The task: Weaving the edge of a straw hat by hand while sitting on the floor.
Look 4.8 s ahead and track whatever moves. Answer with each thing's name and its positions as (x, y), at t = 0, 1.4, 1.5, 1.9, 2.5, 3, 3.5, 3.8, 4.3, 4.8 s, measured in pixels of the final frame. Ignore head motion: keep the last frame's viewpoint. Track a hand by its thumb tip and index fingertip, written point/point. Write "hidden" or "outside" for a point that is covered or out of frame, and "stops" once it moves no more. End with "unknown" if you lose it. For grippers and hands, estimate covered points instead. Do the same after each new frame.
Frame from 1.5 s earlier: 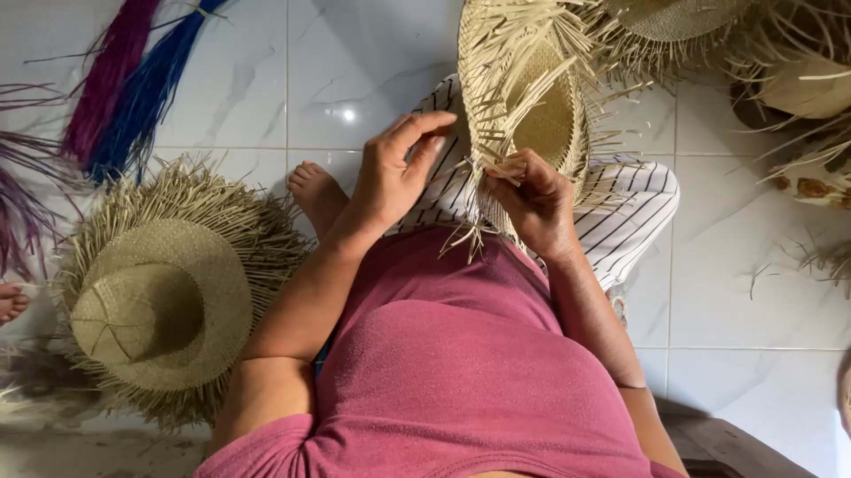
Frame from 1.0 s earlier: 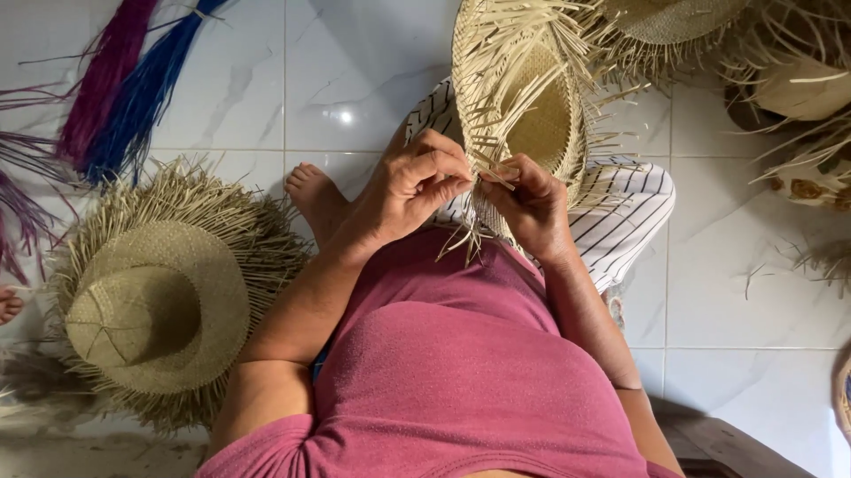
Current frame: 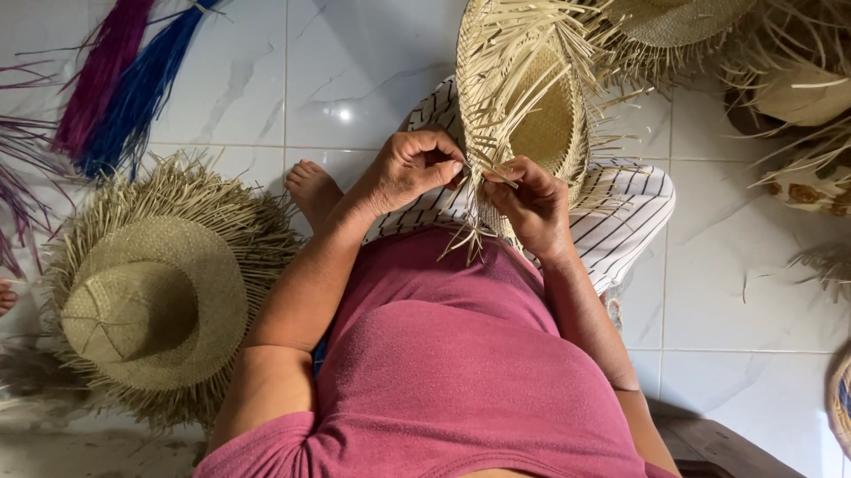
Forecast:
left hand: (457, 166)/(460, 162) (467, 163)/(466, 174) (480, 164)/(475, 177) (468, 161)/(464, 171) (457, 161)/(457, 173) (445, 149)/(442, 169) (464, 163)/(458, 154) (458, 156)/(456, 150) (462, 163)/(461, 152) (459, 173)/(461, 154)
right hand: (485, 182)/(488, 181) (478, 183)/(478, 173) (479, 180)/(479, 172) (490, 186)/(473, 168) (514, 202)/(490, 179) (508, 198)/(483, 173) (492, 194)/(479, 181) (493, 192)/(481, 180) (490, 191)/(481, 186) (488, 187)/(483, 184)

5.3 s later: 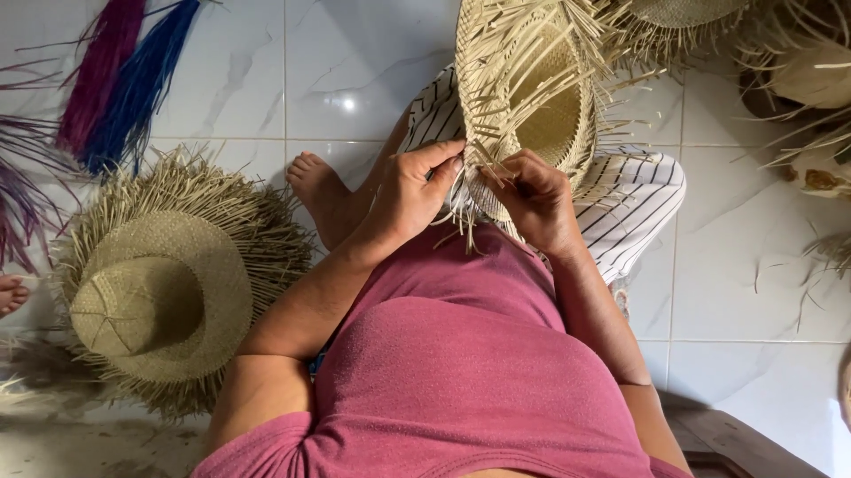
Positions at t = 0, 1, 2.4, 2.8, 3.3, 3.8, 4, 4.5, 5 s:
left hand: (457, 162)/(469, 145) (484, 177)/(482, 146) (464, 162)/(467, 155) (464, 163)/(463, 156) (464, 164)/(461, 158) (462, 162)/(462, 157) stops

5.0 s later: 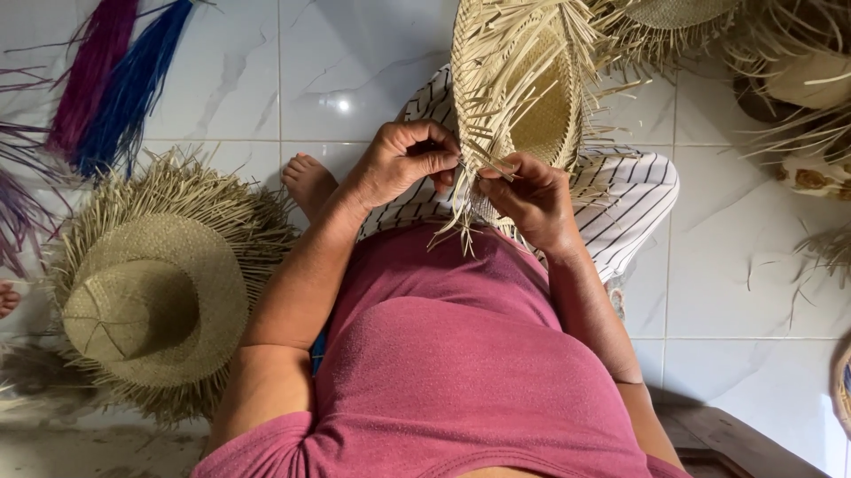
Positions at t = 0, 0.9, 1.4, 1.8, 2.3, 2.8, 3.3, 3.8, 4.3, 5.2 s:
unfinished woven straw hat: (517, 92) (518, 91) (518, 91) (522, 90) (520, 92) (518, 93) (520, 92) (524, 85) (530, 75) (524, 75)

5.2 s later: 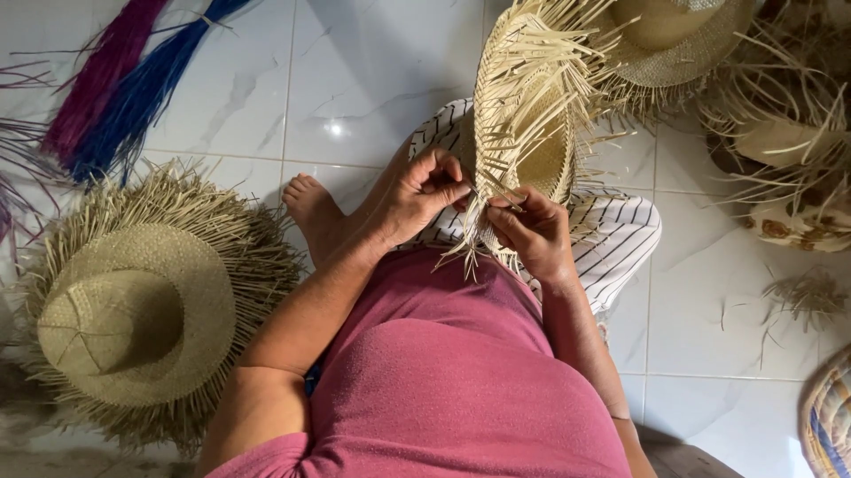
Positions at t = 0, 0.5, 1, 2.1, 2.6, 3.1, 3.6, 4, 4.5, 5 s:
left hand: (465, 186)/(455, 176) (462, 186)/(450, 178) (461, 183)/(451, 177) (479, 183)/(450, 165) (461, 181)/(454, 186) (465, 183)/(460, 183) (451, 188)/(445, 199) (447, 177)/(438, 192) (444, 185)/(447, 173) (454, 187)/(450, 180)
right hand: (490, 211)/(492, 205) (488, 210)/(492, 203) (490, 207)/(491, 202) (480, 205)/(484, 201) (483, 206)/(480, 194) (484, 212)/(471, 188) (487, 216)/(474, 192) (501, 215)/(491, 197) (477, 211)/(468, 199) (477, 211)/(468, 199)

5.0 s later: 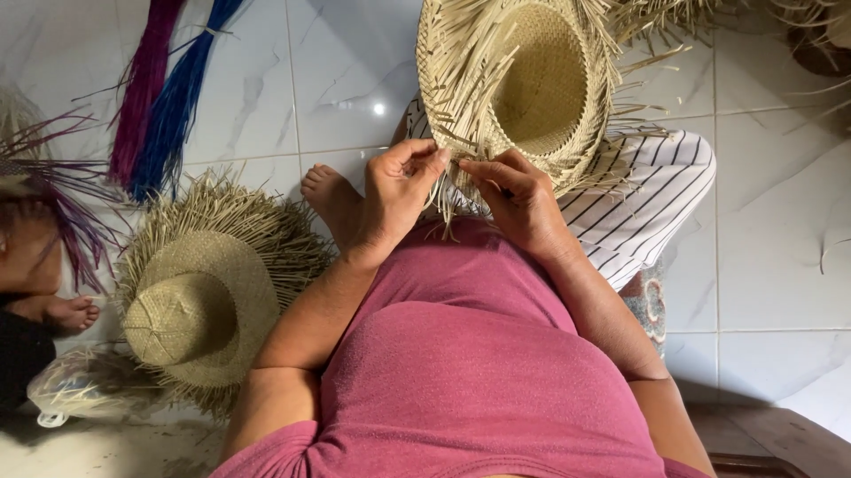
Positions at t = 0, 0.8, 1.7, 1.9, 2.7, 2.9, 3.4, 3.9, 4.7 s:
left hand: (447, 156)/(444, 149) (442, 165)/(447, 154) (433, 138)/(443, 122) (449, 158)/(462, 155) (459, 164)/(456, 154) (459, 159)/(457, 151) (460, 156)/(457, 149) (460, 161)/(453, 150) (477, 149)/(475, 152)
right hand: (478, 178)/(465, 168) (485, 179)/(471, 174) (480, 167)/(481, 162) (481, 166)/(484, 161) (478, 167)/(482, 160) stops

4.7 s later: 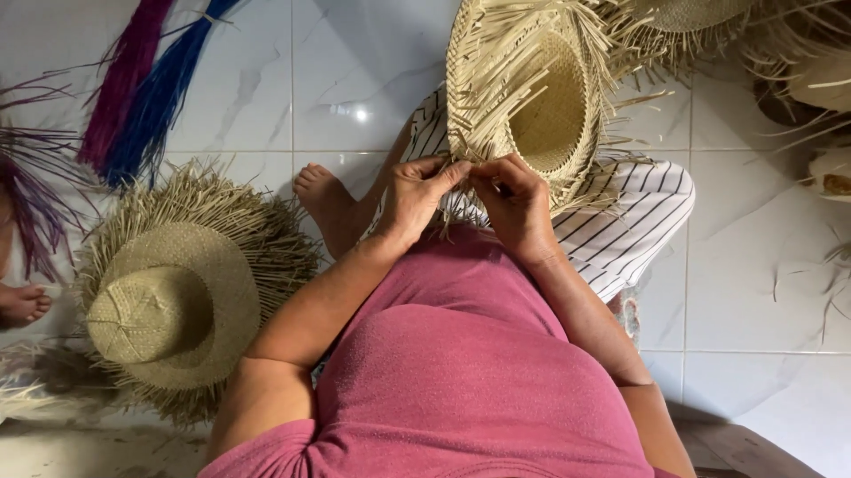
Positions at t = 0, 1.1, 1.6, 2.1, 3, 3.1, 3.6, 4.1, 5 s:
left hand: (473, 162)/(469, 165) (454, 156)/(456, 163) (452, 144)/(446, 164) (460, 159)/(456, 155) (460, 165)/(461, 158) (457, 172)/(469, 160) (451, 182)/(467, 171) (455, 177)/(470, 148) (446, 160)/(468, 154)
right hand: (472, 181)/(472, 175) (498, 192)/(477, 165) (496, 194)/(474, 169) (488, 192)/(474, 178) (487, 186)/(480, 181) (492, 186)/(483, 181) (495, 192)/(485, 189) (476, 188)/(476, 180) (479, 179)/(480, 173)

